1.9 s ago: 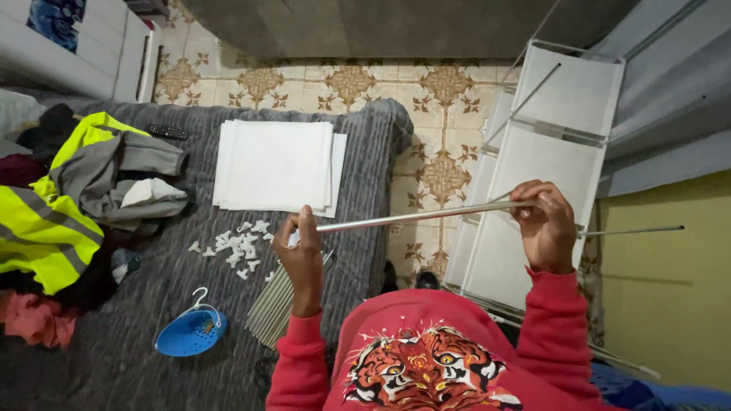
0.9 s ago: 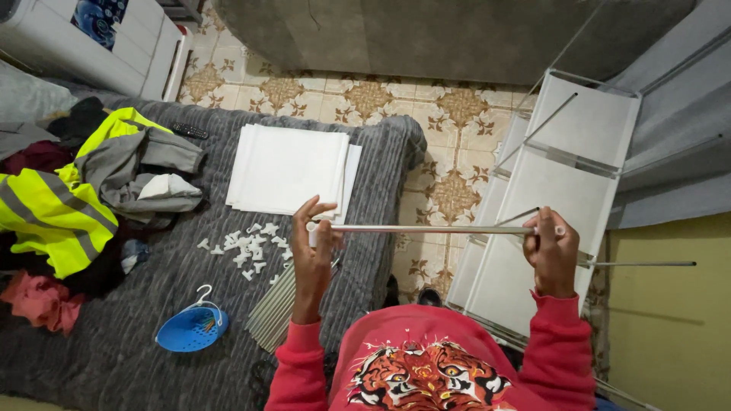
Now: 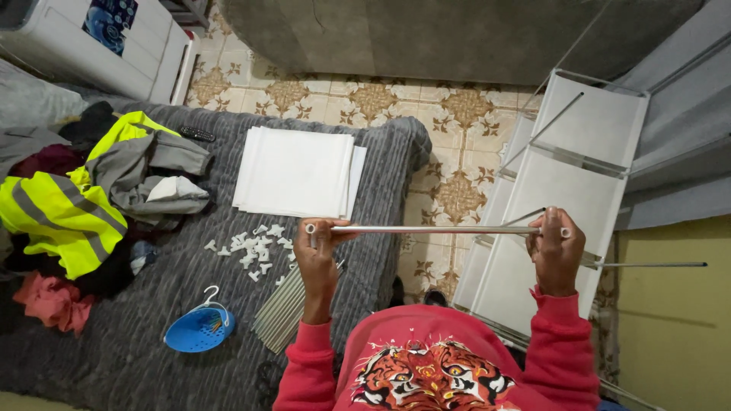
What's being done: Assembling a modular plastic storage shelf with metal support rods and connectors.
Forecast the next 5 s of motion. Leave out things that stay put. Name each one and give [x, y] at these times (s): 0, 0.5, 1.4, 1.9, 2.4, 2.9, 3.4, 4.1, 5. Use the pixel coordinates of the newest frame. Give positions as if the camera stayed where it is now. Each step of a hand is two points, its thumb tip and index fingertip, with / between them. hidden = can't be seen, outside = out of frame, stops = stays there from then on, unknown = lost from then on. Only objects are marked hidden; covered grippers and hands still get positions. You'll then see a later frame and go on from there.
metal rod with white end connectors: [439, 229] [446, 230] [441, 237] [432, 244] [438, 239] [447, 219] [441, 257] [441, 221] [448, 224]
left hand: [322, 221]/[333, 225] [331, 227]/[341, 227] [339, 219]/[343, 228] [325, 225]/[340, 248] [333, 235]/[343, 241] [382, 245]/[371, 226] [408, 243]/[432, 239] [376, 234]/[402, 232] [346, 236]/[352, 231]
right hand: [554, 208]/[537, 230] [560, 208]/[543, 231] [546, 222]/[544, 238] [537, 218]/[525, 238] [549, 208]/[539, 230] [528, 225]/[518, 235] [421, 257]/[426, 242] [441, 243]/[438, 236] [576, 207]/[536, 205]

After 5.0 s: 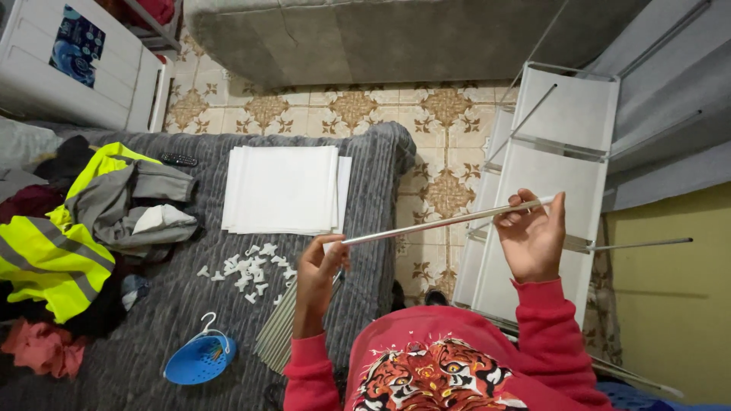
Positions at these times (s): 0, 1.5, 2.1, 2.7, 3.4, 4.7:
metal rod with white end connectors: [440, 223] [414, 242] [424, 239] [435, 237] [448, 241] [444, 240]
left hand: [340, 245]/[345, 239] [304, 251]/[307, 242] [316, 238]/[324, 238] [325, 227]/[333, 231] [341, 230]/[352, 240] [349, 233]/[347, 243]
right hand: [564, 194]/[525, 195] [527, 201]/[515, 220] [534, 206]/[525, 204] [549, 205]/[539, 206] [558, 209]/[550, 209] [548, 208]/[541, 214]

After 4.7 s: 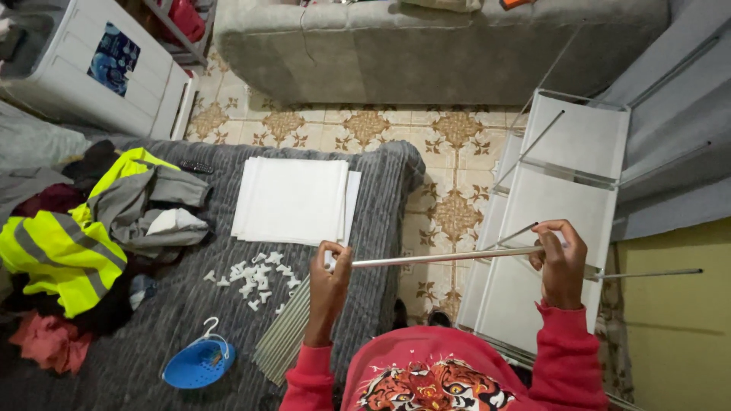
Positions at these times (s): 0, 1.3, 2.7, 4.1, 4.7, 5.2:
metal rod with white end connectors: [441, 258] [463, 250] [531, 275] [535, 253] [606, 303] [569, 283]
left hand: [348, 249]/[345, 259] [367, 230]/[373, 220] [442, 240]/[437, 257] [463, 202]/[456, 219] [495, 268]/[498, 269] [471, 240]/[477, 258]
right hand: [543, 228]/[536, 234] [582, 247]/[572, 244] [635, 286]/[632, 273] [536, 250]/[521, 244] [525, 271]/[516, 270] [514, 257]/[514, 256]

